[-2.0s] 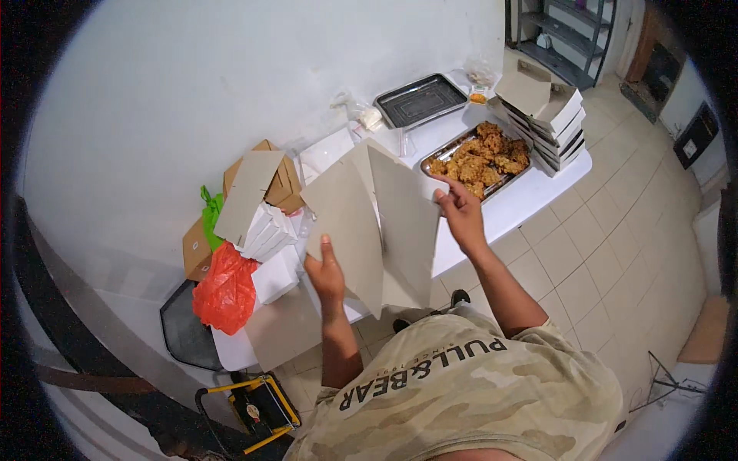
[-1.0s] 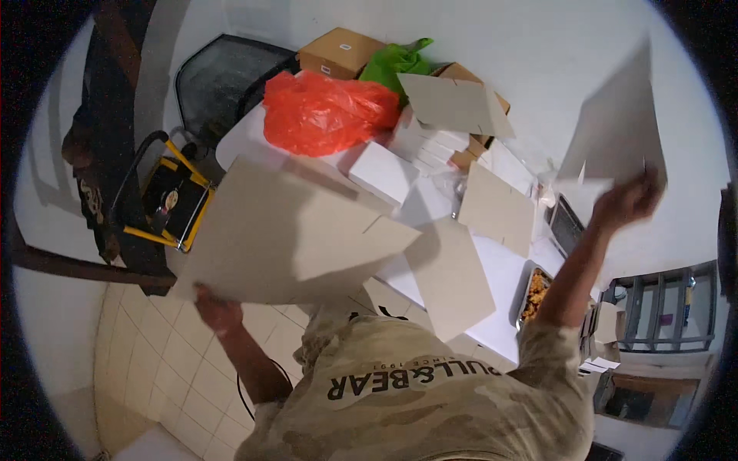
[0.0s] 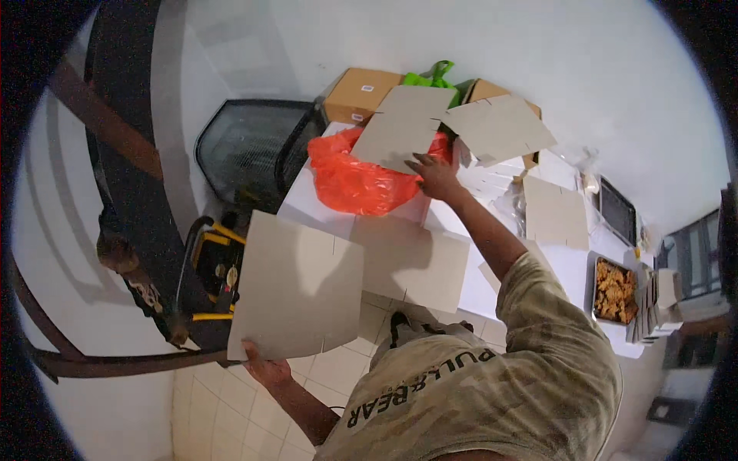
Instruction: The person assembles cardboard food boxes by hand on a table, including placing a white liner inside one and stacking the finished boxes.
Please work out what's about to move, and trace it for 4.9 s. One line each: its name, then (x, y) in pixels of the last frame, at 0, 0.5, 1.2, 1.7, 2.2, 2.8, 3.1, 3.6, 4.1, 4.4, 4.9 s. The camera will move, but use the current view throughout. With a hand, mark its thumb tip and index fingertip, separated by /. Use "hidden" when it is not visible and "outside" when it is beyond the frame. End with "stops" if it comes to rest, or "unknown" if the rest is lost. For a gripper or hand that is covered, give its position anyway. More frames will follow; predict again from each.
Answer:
grey cardboard box blanks: (300, 286) (530, 253) (604, 307) (602, 310) (603, 309) (603, 310) (604, 312) (608, 317) (611, 318) (599, 299) (596, 295)
left hand: (248, 346)/(240, 333) (496, 264)/(494, 245) (610, 301)/(611, 268) (610, 293)/(616, 265) (612, 289)/(616, 262) (613, 289)/(621, 265) (612, 288)/(618, 264) (609, 293)/(619, 270) (612, 295)/(620, 272) (600, 284)/(603, 278) (592, 292)/(595, 272)
right hand: (421, 180)/(409, 162) (511, 295)/(546, 257) (596, 322)/(608, 287) (600, 314)/(609, 282) (604, 311)/(610, 281) (603, 309)/(609, 282) (607, 309)/(617, 282) (612, 320)/(629, 292) (614, 318)/(633, 294) (610, 306)/(620, 290) (615, 293)/(623, 282)

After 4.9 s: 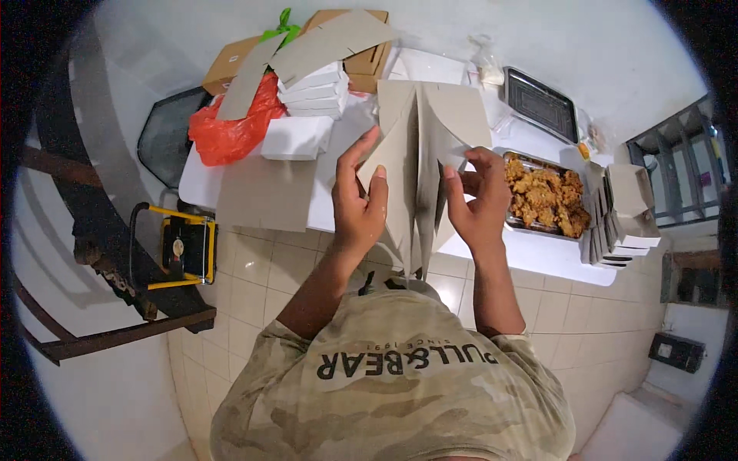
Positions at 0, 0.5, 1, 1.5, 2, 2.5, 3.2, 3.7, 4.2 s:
grey cardboard box blank: (441, 167) (441, 181) (421, 160) (182, 78) (184, 218) (202, 176) stops
grey cardboard box blanks: (394, 173) (398, 187) (340, 191) (187, 277) (167, 317) (159, 282) (178, 198) (309, 179) (383, 182)
left hand: (384, 170)/(370, 140) (378, 173)/(395, 152) (308, 200)/(309, 185) (160, 302)/(153, 298) (154, 340)/(151, 337) (141, 306)/(138, 304) (139, 224)/(140, 209) (280, 195)/(285, 163) (376, 202)/(387, 163)
right hand: (451, 170)/(468, 154) (441, 170)/(463, 139) (451, 145)/(452, 130) (267, 98)/(272, 83) (214, 234)/(198, 232) (234, 184)/(224, 178) (208, 254)/(219, 200) (297, 242)/(308, 188) (378, 223)/(391, 169)

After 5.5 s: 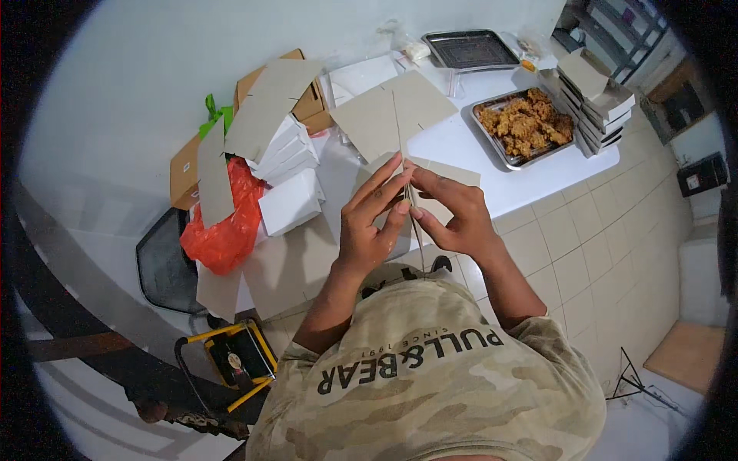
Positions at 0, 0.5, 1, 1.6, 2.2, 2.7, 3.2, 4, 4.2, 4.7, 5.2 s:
grey cardboard box blank: hidden hidden (423, 181) (427, 187) (467, 206) (469, 210) (487, 213) (474, 158) (468, 150) hidden hidden
grey cardboard box blanks: (407, 190) (420, 186) (403, 180) (367, 194) (319, 220) (316, 225) (333, 222) (332, 238) (327, 219) (428, 128) (452, 162)
left hand: (407, 202)/(407, 169) (416, 196)/(422, 166) (400, 185)/(393, 156) (334, 196)/(341, 192) (272, 243)/(280, 237) (269, 247)/(277, 238) (310, 266)/(304, 256) (331, 280)/(314, 282) (334, 267)/(317, 265) (453, 171)/(436, 148) (460, 205)/(455, 180)
right hand: (417, 212)/(415, 171) (431, 207)/(427, 167) (440, 201)/(424, 177) (456, 191)/(458, 182) (527, 206)/(538, 193) (528, 228)/(535, 216) (545, 250)/(545, 231) (522, 151)/(516, 146) (514, 145)/(506, 140) (462, 148)/(445, 153) (486, 182)/(472, 181)

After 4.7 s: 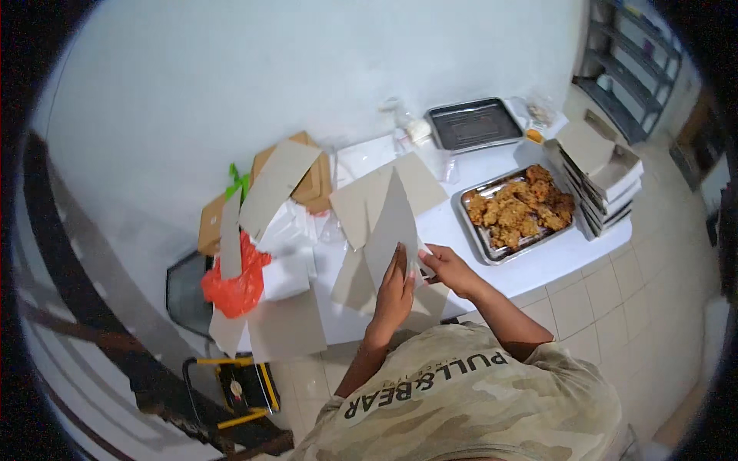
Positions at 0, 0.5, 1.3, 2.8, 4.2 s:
grey cardboard box blanks: (392, 230) (421, 259) (423, 267) (378, 289) (180, 287)
left hand: (411, 273)/(400, 248) (425, 301)/(425, 275) (430, 311)/(433, 285) (394, 336)/(405, 301) (166, 356)/(166, 344)
right hand: (420, 252)/(409, 253) (450, 282)/(439, 279) (453, 298)/(445, 287) (393, 328)/(418, 302) (395, 318)/(396, 285)

